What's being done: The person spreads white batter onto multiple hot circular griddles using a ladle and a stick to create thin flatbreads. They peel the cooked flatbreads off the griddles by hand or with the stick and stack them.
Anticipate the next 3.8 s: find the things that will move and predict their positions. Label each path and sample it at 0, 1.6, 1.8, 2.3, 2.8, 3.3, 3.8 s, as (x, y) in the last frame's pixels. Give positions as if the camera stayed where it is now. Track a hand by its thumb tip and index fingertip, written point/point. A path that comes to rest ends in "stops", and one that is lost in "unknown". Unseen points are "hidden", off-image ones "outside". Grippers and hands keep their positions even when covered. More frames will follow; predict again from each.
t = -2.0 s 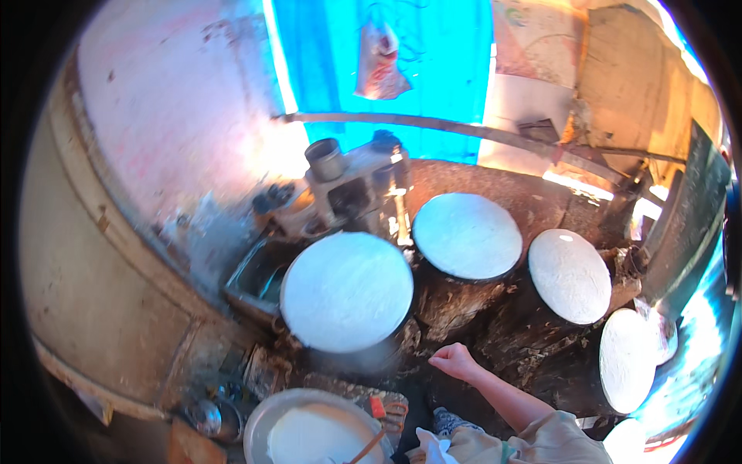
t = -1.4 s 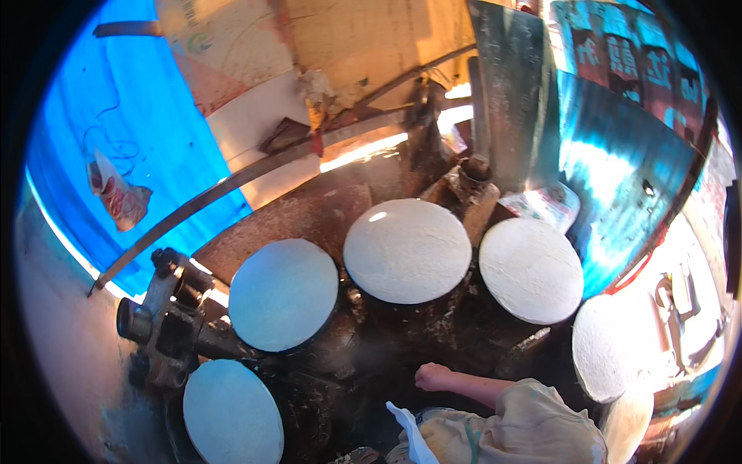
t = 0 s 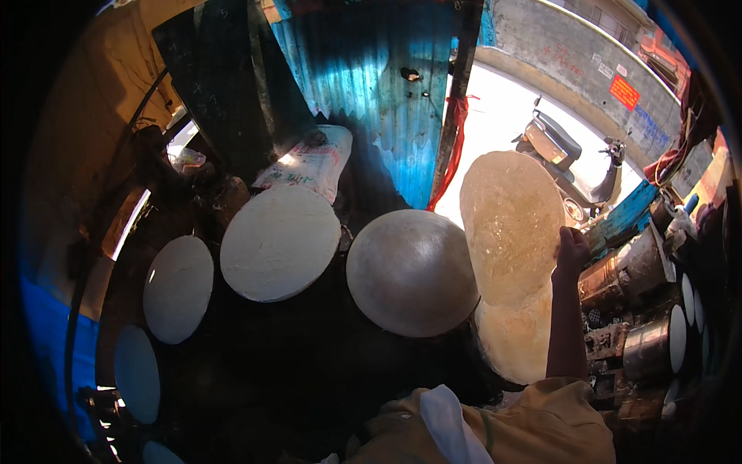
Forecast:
left hand: (279, 372)/(283, 373) outside outside outside outside outside outside
right hand: (564, 229)/(560, 233) outside outside (358, 454)/(356, 453) outside outside outside

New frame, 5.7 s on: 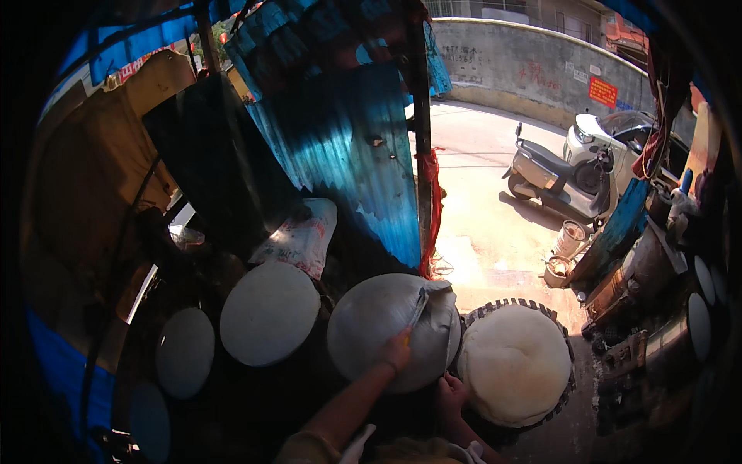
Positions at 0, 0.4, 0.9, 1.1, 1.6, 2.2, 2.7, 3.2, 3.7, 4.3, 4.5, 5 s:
batter-coated ladle with yellow handle: (415, 314) (395, 305) (342, 326) (334, 351) (298, 365) (272, 370) (248, 373) (244, 378) (241, 383) (252, 433) (257, 449) outside
long flat wooden spreading stick: (448, 346) (418, 334) (417, 321) (402, 340) (443, 316) (395, 335) (402, 307) (391, 350) (412, 351) (392, 324) (383, 367) (392, 380)
left hand: (407, 346)/(409, 327) (388, 338)/(388, 320) (353, 368)/(348, 358) (340, 392)/(338, 388) (321, 419)/(318, 403) (291, 428)/(293, 409) (278, 421)/(277, 402) (290, 437)/(274, 414) (289, 442)/(280, 420) (316, 436)/(315, 416) (306, 460)/(308, 441) outside
right hand: (436, 376)/(437, 372) (421, 364)/(420, 360) (421, 359)/(422, 354) (431, 366)/(430, 362) (441, 334)/(440, 331) (436, 344)/(432, 341) (433, 326)/(429, 325) (444, 345)/(439, 347) (458, 334)/(451, 334) (436, 340)/(432, 337) (422, 377)/(415, 373) (396, 415)/(392, 422)

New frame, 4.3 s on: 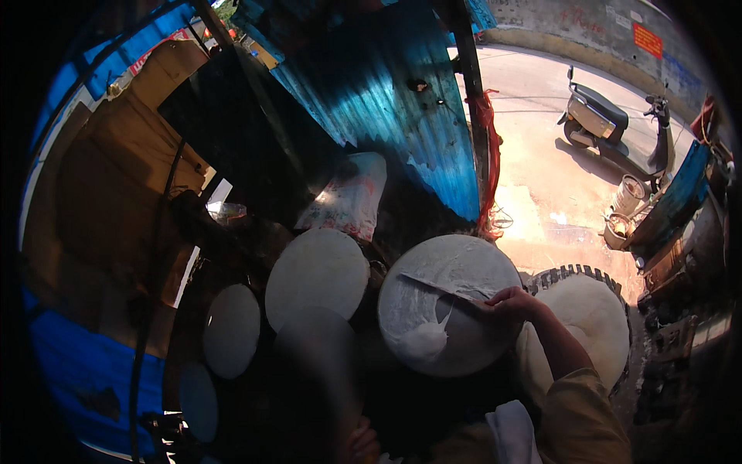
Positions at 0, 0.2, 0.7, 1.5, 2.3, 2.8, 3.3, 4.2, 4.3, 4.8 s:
batter-coated ladle with yellow handle: (291, 423) (295, 437) outside (324, 447) (350, 422) (380, 413) (387, 368) (365, 357) (350, 364) (357, 366)
long flat wooden spreading stick: (446, 295) (435, 344) (445, 359) (444, 371) (514, 291) (480, 325) (460, 336) (454, 288) (430, 323) (464, 318)
left hand: (354, 430)/(355, 407) (342, 453)/(346, 432) outside outside (358, 460)/(367, 445) (383, 450)/(394, 434) (399, 421)/(403, 392) (378, 373)/(386, 368) (359, 390)/(368, 385) (369, 407)/(384, 397)
right hand: (494, 313)/(490, 309) (476, 356)/(470, 350) (445, 397)/(441, 403) (474, 403)/(474, 400) (510, 344)/(515, 332) (476, 368)/(479, 356) (491, 374)/(483, 366) (470, 363)/(470, 343) (473, 372)/(469, 357) (477, 362)/(479, 354)

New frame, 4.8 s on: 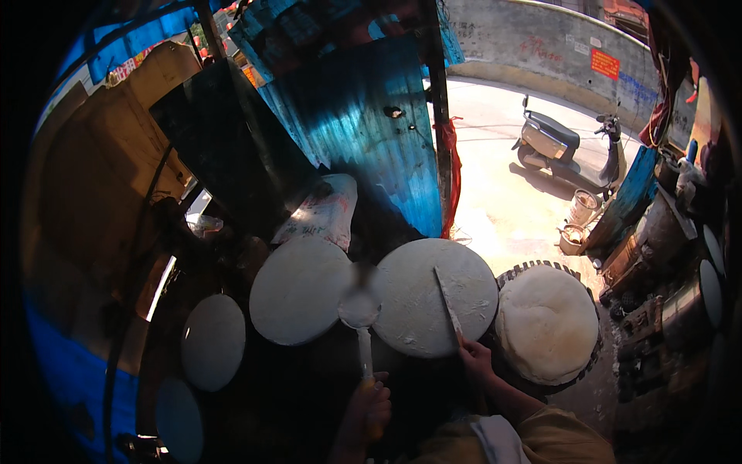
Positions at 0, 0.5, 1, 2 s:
batter-coated ladle with yellow handle: (364, 346) (443, 271) (407, 251) (237, 423)
long flat wooden spreading stick: (449, 307) (469, 284) (480, 254) (257, 340)
left hand: (380, 385)/(391, 375) (459, 299)/(453, 294) (418, 282)/(427, 272) (261, 441)/(258, 431)
right hand: (466, 345)/(465, 339) (479, 298)/(474, 295) (490, 284)/(485, 281) (290, 350)/(292, 337)

